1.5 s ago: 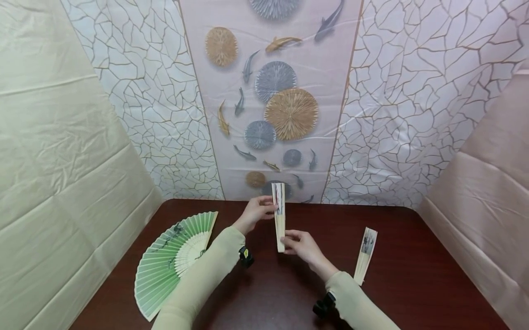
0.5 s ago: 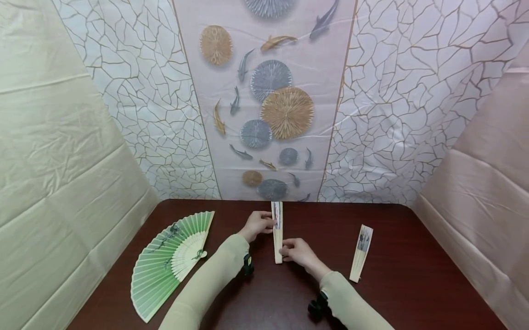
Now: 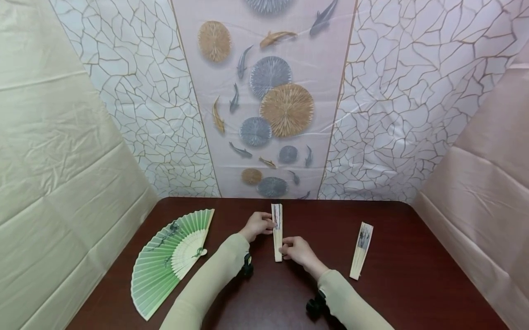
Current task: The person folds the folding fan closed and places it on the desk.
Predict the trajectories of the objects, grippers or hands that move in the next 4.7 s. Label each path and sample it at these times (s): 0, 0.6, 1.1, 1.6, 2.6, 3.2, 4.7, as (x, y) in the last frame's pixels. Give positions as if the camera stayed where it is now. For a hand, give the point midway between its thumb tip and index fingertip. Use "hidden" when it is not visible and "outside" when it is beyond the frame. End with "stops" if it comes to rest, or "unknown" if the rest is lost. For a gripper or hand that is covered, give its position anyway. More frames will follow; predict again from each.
green folding fan: (170, 255) (170, 255) (170, 255) (170, 255) (170, 255) (172, 250) (184, 231)
left hand: (279, 218) (280, 222) (270, 218) (227, 210) (153, 239) (153, 242) (161, 221)
right hand: (287, 243) (286, 244) (288, 239) (277, 229) (229, 230) (211, 236) (224, 222)

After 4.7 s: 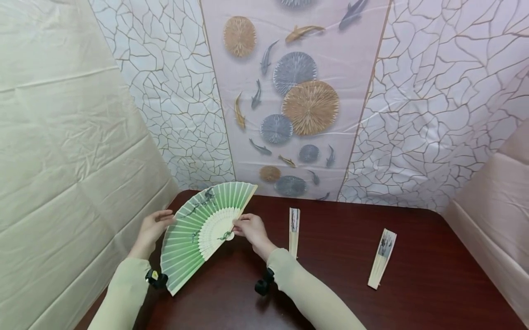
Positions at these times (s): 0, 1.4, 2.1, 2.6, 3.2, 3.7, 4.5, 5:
green folding fan: (203, 226) (279, 154) (306, 151) (310, 154) (307, 160) (305, 162) (301, 170) (301, 170)
left hand: (181, 214) (215, 182) (271, 180) (278, 176) (277, 178) (276, 182) stops
right hand: (241, 219) (305, 173) (324, 177) (325, 183) (330, 184) (329, 184) (323, 188) (322, 190)

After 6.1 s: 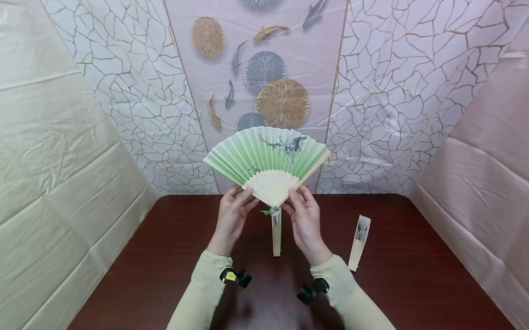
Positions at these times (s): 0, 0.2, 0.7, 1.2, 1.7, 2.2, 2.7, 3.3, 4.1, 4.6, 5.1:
green folding fan: (269, 169) (268, 170) (266, 173) (265, 178) (266, 181) (266, 184) (266, 185) (265, 188) (265, 190) stops
left hand: (256, 184) (257, 185) (260, 188) (260, 190) (262, 192) (265, 195) stops
right hand: (295, 185) (294, 186) (289, 187) (286, 192) (285, 194) (283, 197) (280, 199) (278, 201) (275, 203) stops

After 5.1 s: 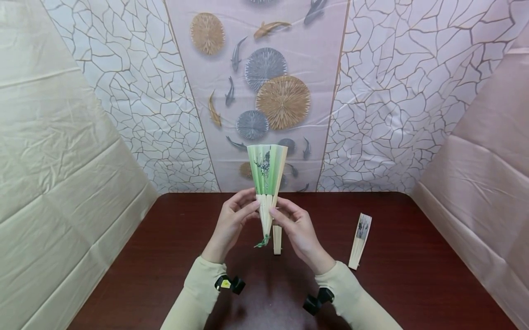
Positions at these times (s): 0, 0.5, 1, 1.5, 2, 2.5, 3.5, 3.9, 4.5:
green folding fan: (266, 191) (266, 191) (267, 193) (267, 194) (266, 194) (266, 196) (260, 199) (249, 198) (225, 209)
left hand: (264, 196) (264, 197) (266, 198) (266, 199) (267, 201) (267, 201) (263, 204) (252, 201) (220, 189)
right hand: (275, 204) (275, 205) (275, 205) (273, 206) (272, 207) (271, 209) (268, 215) (258, 227) (241, 237)

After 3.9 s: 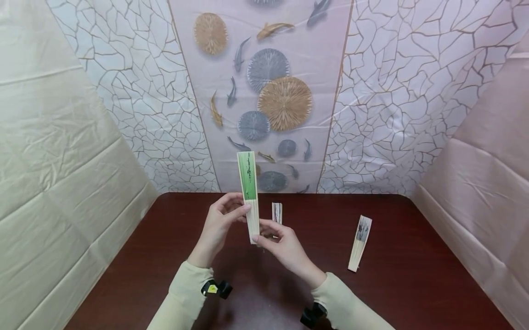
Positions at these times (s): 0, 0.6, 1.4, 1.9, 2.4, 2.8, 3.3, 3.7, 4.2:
green folding fan: (250, 198) (226, 209) (208, 213) (207, 221) (211, 230) (212, 235) (213, 238) stops
left hand: (253, 201) (221, 189) (196, 181) (197, 194) (204, 205) (205, 212) (205, 215) (204, 219) (203, 222)
right hand: (259, 228) (241, 238) (227, 237) (224, 243) (227, 250) (228, 253) stops

